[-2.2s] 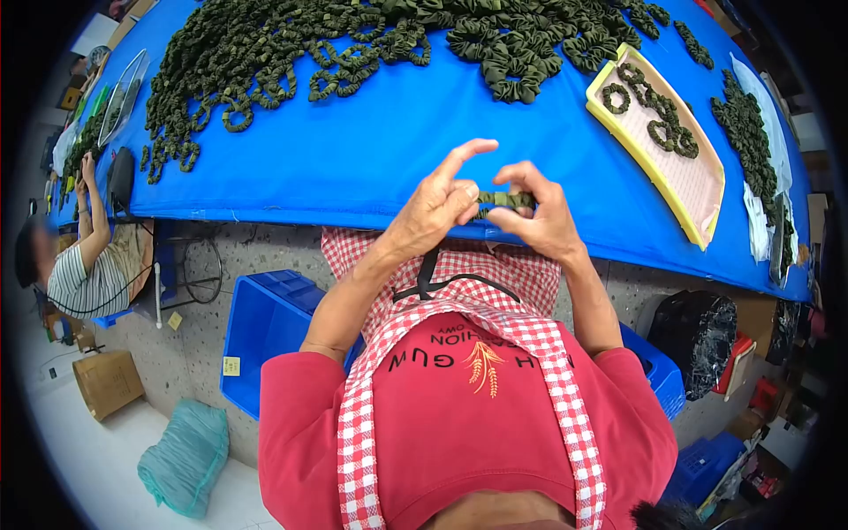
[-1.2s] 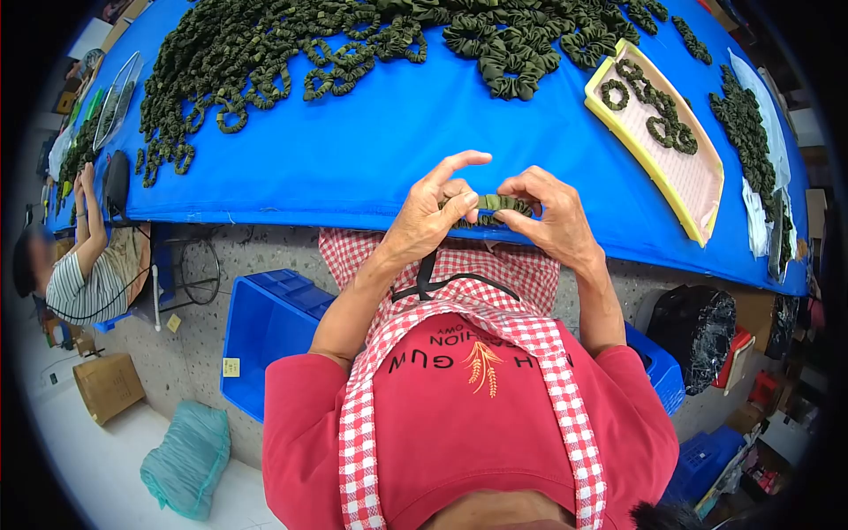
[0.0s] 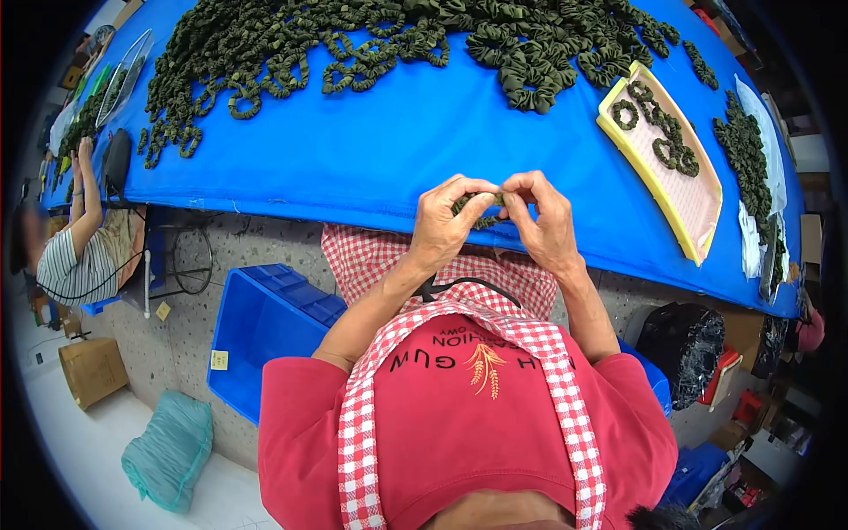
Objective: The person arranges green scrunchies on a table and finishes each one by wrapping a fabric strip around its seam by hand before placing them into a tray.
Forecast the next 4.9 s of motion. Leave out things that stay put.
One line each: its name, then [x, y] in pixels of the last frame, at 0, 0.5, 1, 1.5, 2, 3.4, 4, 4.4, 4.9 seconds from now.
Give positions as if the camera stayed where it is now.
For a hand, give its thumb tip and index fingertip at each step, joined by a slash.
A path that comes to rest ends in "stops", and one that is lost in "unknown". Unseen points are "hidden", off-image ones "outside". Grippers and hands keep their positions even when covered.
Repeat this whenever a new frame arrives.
left hand: [493, 201]/[495, 189] [490, 202]/[493, 194] [487, 208]/[488, 197] [489, 203]/[497, 187] [464, 198]/[473, 164] [482, 207]/[487, 194] [485, 206]/[488, 194] [478, 202]/[484, 190] [465, 194]/[458, 171]
right hand: [508, 203]/[503, 184] [508, 208]/[508, 190] [503, 206]/[502, 194] [498, 201]/[497, 187] [473, 214]/[475, 199] [497, 211]/[499, 193] [499, 210]/[498, 200] [483, 211]/[485, 181] [475, 215]/[477, 198]

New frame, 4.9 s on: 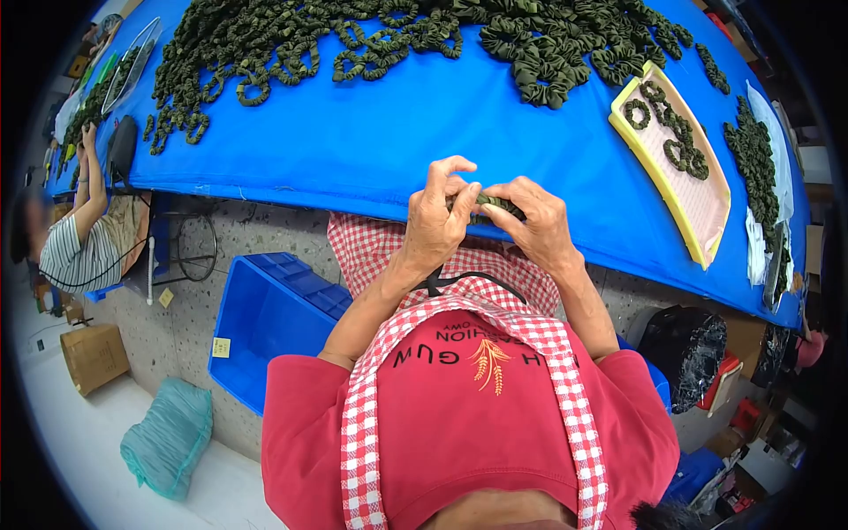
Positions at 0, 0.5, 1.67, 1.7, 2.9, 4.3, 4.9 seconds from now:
heap of green scrunchies: [305, 34] [305, 34] [305, 34] [305, 34] [386, 20] [348, 44] [368, 44]
left hand: [476, 191]/[469, 167] [467, 166]/[470, 157] [501, 186]/[508, 185] [501, 187]/[508, 186] [407, 48]/[398, 47] [277, 26]/[274, 20] [306, 18]/[294, 15]
right hand: [485, 212]/[487, 195] [496, 203]/[500, 190] [618, 94]/[622, 84] [598, 87]/[600, 76] [503, 93]/[497, 70] [489, 122]/[492, 93] [461, 75]/[463, 68]

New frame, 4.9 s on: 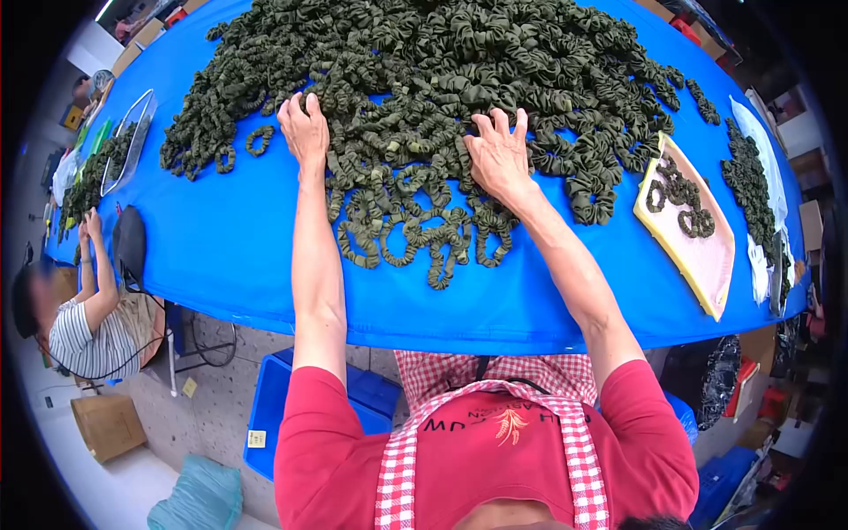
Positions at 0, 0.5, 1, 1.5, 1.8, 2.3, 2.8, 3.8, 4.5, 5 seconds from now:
green scrunchie: hidden [546, 151] [528, 186] [523, 240] [531, 255] [551, 287] [580, 309] [541, 244] [557, 295] [559, 296]
heap of green scrunchies: [391, 132] [406, 127] [418, 163] stops
left hand: [312, 99]/[298, 96] [330, 68]/[328, 61] [523, 186]/[521, 160] [530, 236]/[531, 201] [524, 235]/[521, 191] [547, 287]/[558, 211] [583, 343]/[591, 233] [523, 232]/[513, 188] [521, 300]/[543, 315] [545, 326]/[537, 349]
right hand: [478, 153]/[478, 145] [560, 163]/[565, 162] [541, 206]/[543, 197] [537, 231]/[534, 205] [526, 259]/[524, 242] [583, 254]/[580, 248] [576, 259]/[567, 247] [546, 262]/[553, 243] [583, 254]/[575, 235] [562, 244]/[550, 228]

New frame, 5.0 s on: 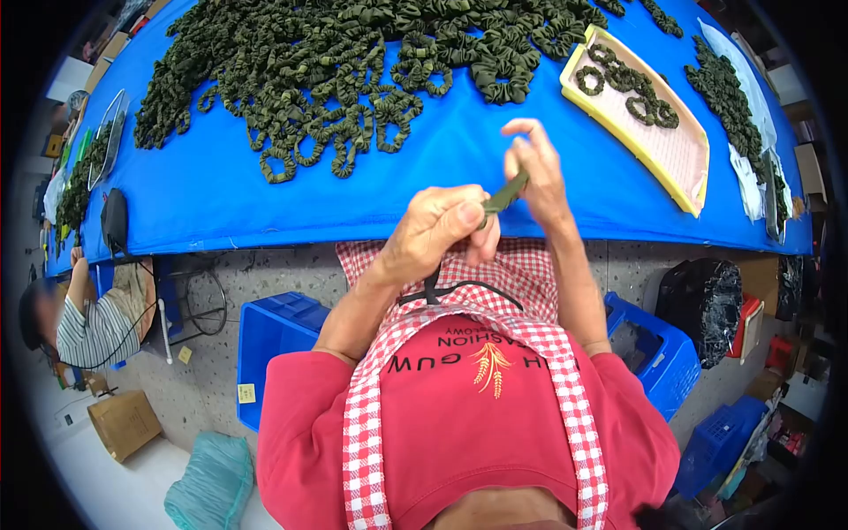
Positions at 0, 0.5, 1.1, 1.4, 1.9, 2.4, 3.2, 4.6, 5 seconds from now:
green scrunchie: [505, 196] [515, 208] [473, 183] [461, 220] [487, 208] [477, 193] [487, 207] [487, 218] [482, 228]
left hand: [478, 215]/[480, 247] [506, 213]/[498, 247] [441, 145]/[466, 165] [472, 180]/[469, 210] [470, 193]/[462, 221] [462, 169]/[464, 168] [477, 180]/[488, 174] [469, 200]/[478, 160] [481, 207]/[489, 165]
right hand: [509, 150]/[494, 136] [517, 142]/[506, 118] [504, 173]/[496, 139] [483, 202]/[470, 165] [503, 181]/[495, 156] [500, 178]/[497, 154] [495, 189]/[492, 167] [490, 222]/[491, 210] [492, 228]/[493, 216]

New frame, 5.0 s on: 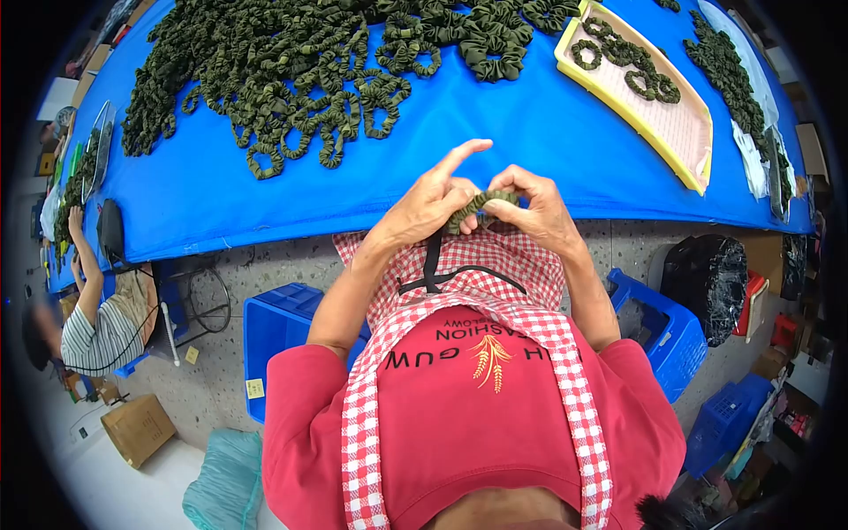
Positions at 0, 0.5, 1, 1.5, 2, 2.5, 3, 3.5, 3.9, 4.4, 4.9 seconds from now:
green scrunchie: [481, 208] [497, 206] [501, 200] [498, 205] [493, 199] [498, 177] [524, 174] [613, 70] stops
green scrunchie: [425, 60] [425, 60] [425, 60] [425, 60] [425, 60] [425, 60] [425, 60] [425, 60] [459, 97] [465, 154] [475, 181]
left hand: [479, 187]/[486, 144] [480, 193]/[493, 147] [477, 190]/[483, 142] [477, 195]/[482, 151] [474, 184]/[479, 148] [470, 163]/[486, 168] [499, 178]/[500, 187] [473, 146]/[480, 143] [458, 130]/[461, 117] [466, 144]/[467, 132] [457, 163]/[465, 152]
right hand: [492, 207]/[492, 195] [495, 212]/[496, 194] [495, 206]/[500, 194] [493, 211]/[500, 201] [494, 202]/[504, 196] [494, 168]/[499, 157] [543, 145]/[547, 148] [512, 59]/[511, 44] [478, 115]/[476, 106] [492, 132]/[489, 112] [515, 151]/[500, 134]

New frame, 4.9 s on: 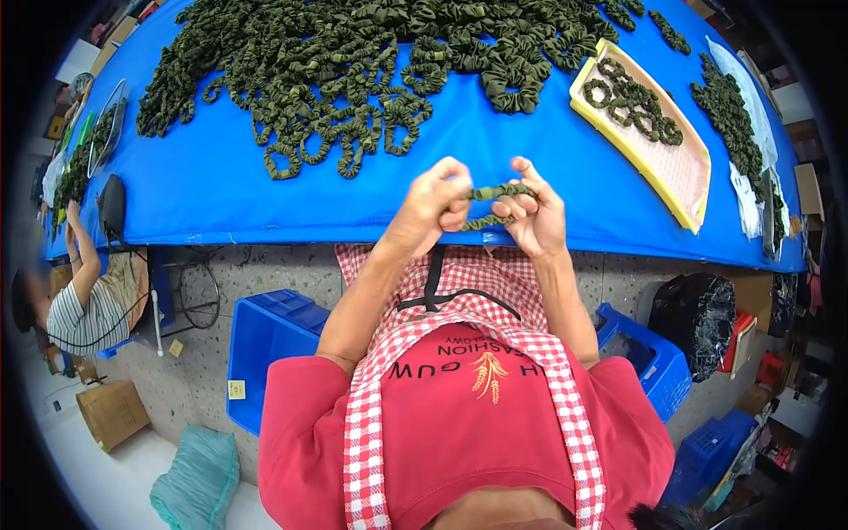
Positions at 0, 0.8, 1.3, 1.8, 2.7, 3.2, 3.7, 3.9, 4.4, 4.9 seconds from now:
green scrunchie: [490, 207] [489, 204] [502, 220] [492, 207] [507, 214] [499, 226] [512, 222] [489, 222] [482, 227] [488, 230]
left hand: [462, 189]/[471, 179] [465, 187]/[462, 157] [484, 209]/[496, 160] [473, 195]/[473, 143] [477, 207]/[486, 161] [485, 220]/[501, 178] [485, 208]/[487, 157] [464, 202]/[470, 144] [475, 205]/[481, 157] [467, 208]/[479, 163]
right hand: [518, 182]/[505, 165] [511, 189]/[505, 181] [520, 194]/[506, 191] [504, 212]/[505, 207] [491, 218]/[493, 199] [515, 218]/[492, 207] [492, 227]/[495, 214] [507, 224]/[505, 217] [508, 198]/[490, 187] [509, 214]/[496, 203]

